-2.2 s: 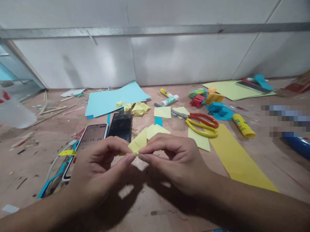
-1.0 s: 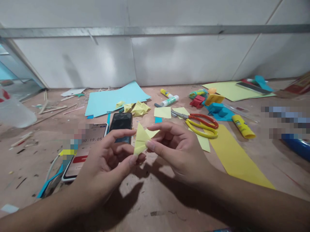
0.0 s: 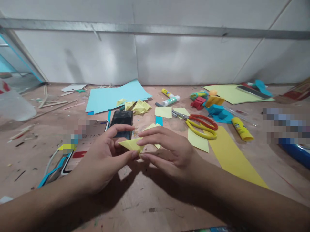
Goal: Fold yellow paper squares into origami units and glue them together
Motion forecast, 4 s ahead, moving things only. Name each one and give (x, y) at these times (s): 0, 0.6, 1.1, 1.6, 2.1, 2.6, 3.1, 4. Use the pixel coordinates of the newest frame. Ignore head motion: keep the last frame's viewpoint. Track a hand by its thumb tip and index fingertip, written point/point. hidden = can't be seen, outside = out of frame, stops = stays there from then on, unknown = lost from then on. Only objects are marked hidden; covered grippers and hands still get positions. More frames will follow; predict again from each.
folded yellow origami paper: (133, 145) (135, 141) (135, 144) (135, 145) (135, 142) (137, 144) (135, 143) (136, 153)
left hand: (143, 148)/(135, 130) (140, 146)/(137, 135) (139, 148)/(139, 133) (144, 153)/(142, 139) (143, 149)/(139, 137) (145, 150)/(141, 139) (142, 147)/(137, 134) (145, 160)/(146, 142)
right hand: (143, 156)/(139, 148) (142, 147)/(147, 150) (140, 156)/(146, 150) (139, 158)/(147, 151) (141, 146)/(147, 134) (140, 149)/(143, 128) (142, 149)/(143, 123) (142, 153)/(148, 149)

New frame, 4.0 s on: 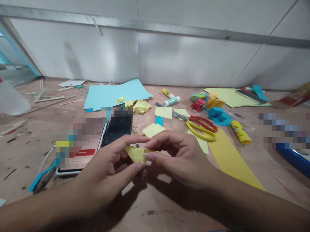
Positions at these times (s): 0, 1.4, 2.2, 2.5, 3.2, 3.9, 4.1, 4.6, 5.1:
folded yellow origami paper: (137, 154) (143, 153) (143, 142) (142, 150) (135, 141) (136, 144) (136, 145) stops
left hand: (146, 162)/(147, 143) (150, 156)/(145, 154) (148, 152)/(145, 148) (143, 150)/(139, 155) (138, 141)/(130, 126) (143, 150)/(136, 128) (145, 151)/(137, 129) (145, 152)/(136, 126) (143, 149)/(135, 125)
right hand: (143, 154)/(149, 150) (141, 155)/(139, 155) (145, 146)/(150, 140) (144, 156)/(139, 145) (147, 157)/(142, 155) (143, 148)/(149, 150) (142, 153)/(149, 150) (140, 157)/(150, 150) (148, 146)/(148, 142)

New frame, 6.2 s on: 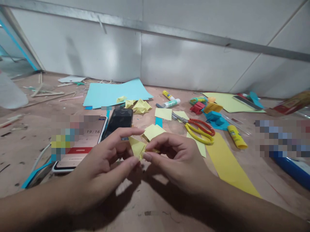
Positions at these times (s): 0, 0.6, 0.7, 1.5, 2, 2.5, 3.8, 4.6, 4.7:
folded yellow origami paper: (138, 148) (135, 146) (135, 146) (136, 153) (143, 165) (140, 153) (142, 143) (142, 146) (144, 149)
left hand: (139, 155)/(143, 134) (139, 151)/(139, 128) (138, 149)/(137, 126) (141, 158)/(143, 132) (135, 155)/(142, 127) (141, 147)/(141, 147) (134, 146)/(138, 142) (136, 161)/(138, 166) (133, 159)/(135, 171)
right hand: (141, 154)/(146, 152) (157, 134)/(152, 137) (152, 139)/(149, 136) (143, 151)/(143, 138) (143, 166)/(132, 147) (141, 160)/(138, 150) (151, 149)/(145, 148) (155, 151)/(146, 148) (154, 152)/(143, 149)

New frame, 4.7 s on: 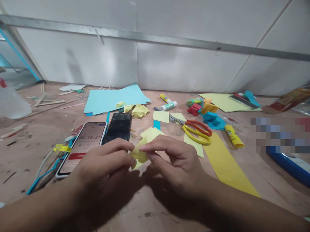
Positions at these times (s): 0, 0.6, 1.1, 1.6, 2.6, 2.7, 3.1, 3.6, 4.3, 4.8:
folded yellow origami paper: (140, 152) (144, 148) (141, 144) (143, 144) (143, 149) (143, 150) (142, 149) (142, 147) stops
left hand: (131, 162)/(132, 173) (132, 161)/(140, 160) (132, 162)/(139, 167) (136, 161)/(142, 161) (133, 161)/(138, 166) (135, 154)/(136, 161) (137, 156)/(132, 161) (137, 160)/(139, 164) (136, 152)/(130, 158) (137, 152)/(127, 156)
right hand: (150, 155)/(139, 152) (151, 146)/(144, 142) (144, 149)/(151, 121) (145, 147)/(145, 134) (141, 152)/(141, 141) (140, 154)/(139, 143) (140, 153)/(139, 143) (142, 152)/(138, 131) (139, 155)/(137, 133) (138, 155)/(137, 132)

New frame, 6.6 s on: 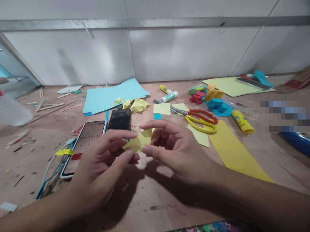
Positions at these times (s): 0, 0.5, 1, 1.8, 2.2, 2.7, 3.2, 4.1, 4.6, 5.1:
folded yellow origami paper: (138, 142) (141, 144) (143, 141) (137, 140) (138, 141) (142, 146) (142, 151) (136, 141) (139, 143) (141, 135)
left hand: (130, 150)/(136, 140) (131, 152)/(137, 156) (137, 149)/(137, 151) (136, 144)/(130, 128) (138, 147)/(134, 137) (132, 140)/(138, 139) (138, 144)/(133, 148) (133, 137)/(128, 143) (130, 146)/(130, 142) (131, 145)/(127, 139)
right hand: (141, 148)/(139, 128) (143, 145)/(140, 130) (139, 150)/(138, 127) (141, 144)/(149, 139) (137, 152)/(147, 146) (145, 151)/(152, 147) (144, 152)/(148, 147) (145, 159)/(143, 151) (150, 153)/(151, 150) (144, 143)/(145, 130)

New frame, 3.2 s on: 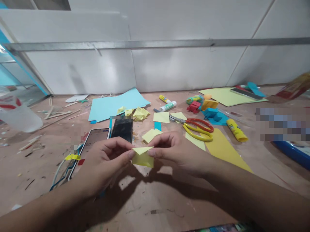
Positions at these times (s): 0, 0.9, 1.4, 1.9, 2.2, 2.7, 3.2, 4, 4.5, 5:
folded yellow origami paper: (143, 157) (138, 147) (140, 149) (142, 142) (141, 148) (145, 150) (141, 147) (139, 155) (139, 149) (139, 150)
left hand: (139, 150)/(135, 153) (136, 143)/(131, 149) (133, 151)/(132, 148) (133, 151)/(130, 146) (134, 157)/(138, 160) (141, 156)/(137, 158) (141, 149)/(137, 156) (138, 154)/(141, 154) (138, 151)/(142, 150) (138, 150)/(136, 136)
right hand: (145, 156)/(148, 153) (146, 163)/(144, 156) (150, 158)/(151, 155) (145, 149)/(146, 137) (145, 155)/(145, 157) (140, 155)/(143, 157) (139, 155)/(142, 156) (144, 154)/(145, 150) (144, 149)/(147, 145) (143, 160)/(138, 151)

